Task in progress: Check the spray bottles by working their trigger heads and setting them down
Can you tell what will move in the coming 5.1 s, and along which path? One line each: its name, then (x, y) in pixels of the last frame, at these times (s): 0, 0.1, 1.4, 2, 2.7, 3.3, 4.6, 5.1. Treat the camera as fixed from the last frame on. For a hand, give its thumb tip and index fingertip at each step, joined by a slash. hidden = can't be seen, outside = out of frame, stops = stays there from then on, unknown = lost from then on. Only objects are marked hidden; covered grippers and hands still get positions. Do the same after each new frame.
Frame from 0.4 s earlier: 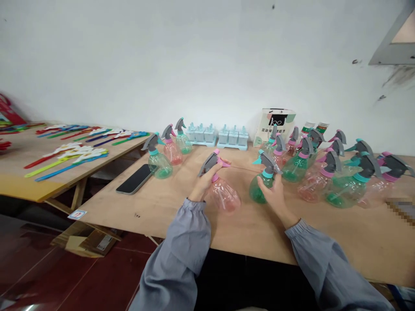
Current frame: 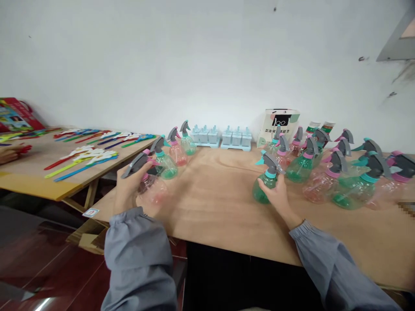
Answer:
green spray bottle with grey and teal head: (266, 182) (265, 182) (249, 187) (231, 191) (229, 195) (231, 200) (212, 177) hidden
pink spray bottle with grey and pink head: (281, 156) (281, 156) (281, 156) (281, 158) hidden hidden (256, 179) (257, 179)
right hand: (258, 179)/(268, 169) (258, 179)/(268, 170) (253, 190)/(250, 173) (273, 160)/(289, 150) unknown

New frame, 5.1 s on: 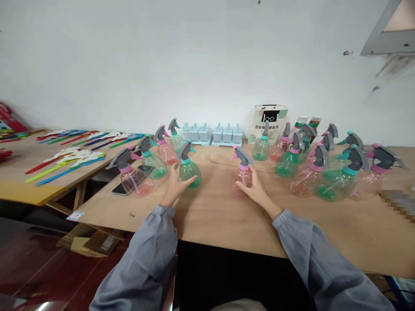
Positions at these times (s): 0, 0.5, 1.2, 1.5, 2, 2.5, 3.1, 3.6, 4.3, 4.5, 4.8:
pink spray bottle with grey and pink head: (243, 175) (242, 175) (240, 175) (228, 178) (222, 180) (220, 184) (221, 193) (219, 192) (218, 191) (217, 190) (217, 188)
pale green spray bottle with grey and teal head: (261, 145) (261, 145) (261, 145) (261, 145) (263, 145) (253, 158) (252, 173) stops
right hand: (236, 182)/(244, 165) (236, 184)/(246, 168) (239, 182)/(243, 170) (244, 176)/(244, 165) (254, 145)/(273, 141) (245, 161)/(258, 152) (245, 179)/(256, 165) stops

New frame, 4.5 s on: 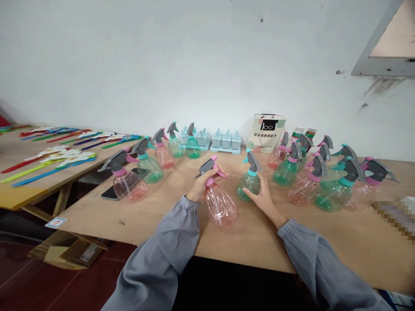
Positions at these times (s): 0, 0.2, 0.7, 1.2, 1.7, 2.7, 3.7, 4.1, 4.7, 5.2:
pink spray bottle with grey and pink head: (219, 198) (219, 195) (185, 175) (187, 170) (187, 153) stops
pale green spray bottle with grey and teal head: (250, 181) (249, 181) (248, 182) (248, 182) (246, 184) (226, 188) (222, 200) (225, 197) (223, 197) (218, 195)
pink spray bottle with grey and pink head: (307, 185) (307, 185) (307, 185) (307, 185) (307, 185) hidden (256, 183) stops
left hand: (219, 168)/(220, 173) (217, 167)/(216, 175) (190, 157)/(188, 163) (193, 178)/(179, 169) (196, 155)/(182, 153) (229, 173)/(226, 163) (218, 178)/(220, 171) (222, 175)/(224, 170) (220, 167)/(221, 172) (220, 168)/(220, 170)

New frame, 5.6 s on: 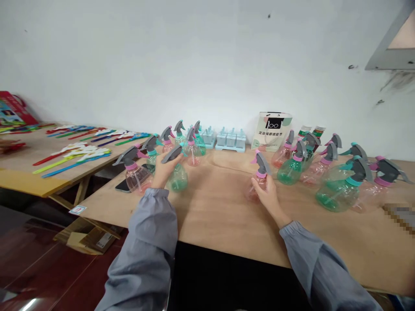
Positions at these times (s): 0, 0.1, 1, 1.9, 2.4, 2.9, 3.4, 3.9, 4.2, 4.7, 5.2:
pale green spray bottle with grey and teal head: (176, 172) (174, 172) (181, 160) stops
pink spray bottle with grey and pink head: (258, 182) (257, 182) (254, 182) (218, 182) (219, 187) (220, 190) (221, 190) (222, 191) (222, 189) (183, 185) (165, 178)
green spray bottle with grey and pink head: (292, 166) (292, 166) (292, 166) (292, 167) (257, 180) (253, 181) stops
left hand: (182, 155)/(178, 158) (179, 153)/(176, 154) (206, 156)/(195, 145) (216, 158)/(217, 158) (214, 168)/(217, 157) (213, 170)/(215, 166) unknown
right hand: (252, 179)/(257, 176) (252, 179)/(257, 176) (256, 180)/(253, 178) (282, 166)/(303, 159) (250, 185)/(264, 170) (245, 188)/(258, 172) stops

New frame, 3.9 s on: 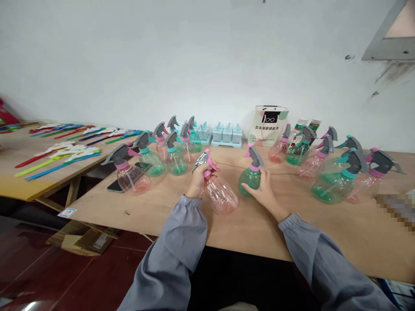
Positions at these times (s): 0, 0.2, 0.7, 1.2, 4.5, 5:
pink spray bottle with grey and pink head: (219, 187) (219, 186) (178, 183) (160, 176) (159, 172) (159, 172)
green spray bottle with grey and pink head: (250, 176) (250, 176) (251, 176) (251, 176) (225, 195) (218, 179)
pink spray bottle with grey and pink head: (280, 147) (280, 147) (280, 147) (280, 147) (263, 176) (262, 175)
left hand: (213, 167)/(214, 164) (215, 166)/(216, 163) (184, 159)/(180, 157) (162, 153)/(157, 154) (224, 171)/(226, 168) (220, 165)/(226, 159)
right hand: (242, 184)/(255, 167) (242, 184)/(255, 167) (243, 184)/(255, 167) (243, 184)/(255, 167) (257, 183)/(269, 167) (257, 184)/(269, 167)

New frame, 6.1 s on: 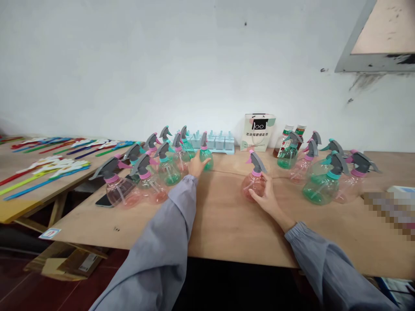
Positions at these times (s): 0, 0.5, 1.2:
green spray bottle with grey and pink head: (205, 155) (206, 148) (205, 144)
left hand: (210, 158)/(200, 151) (211, 149)/(203, 144) (252, 182)/(241, 155)
right hand: (250, 189)/(260, 174) (249, 190)/(258, 174) (241, 193)/(249, 176)

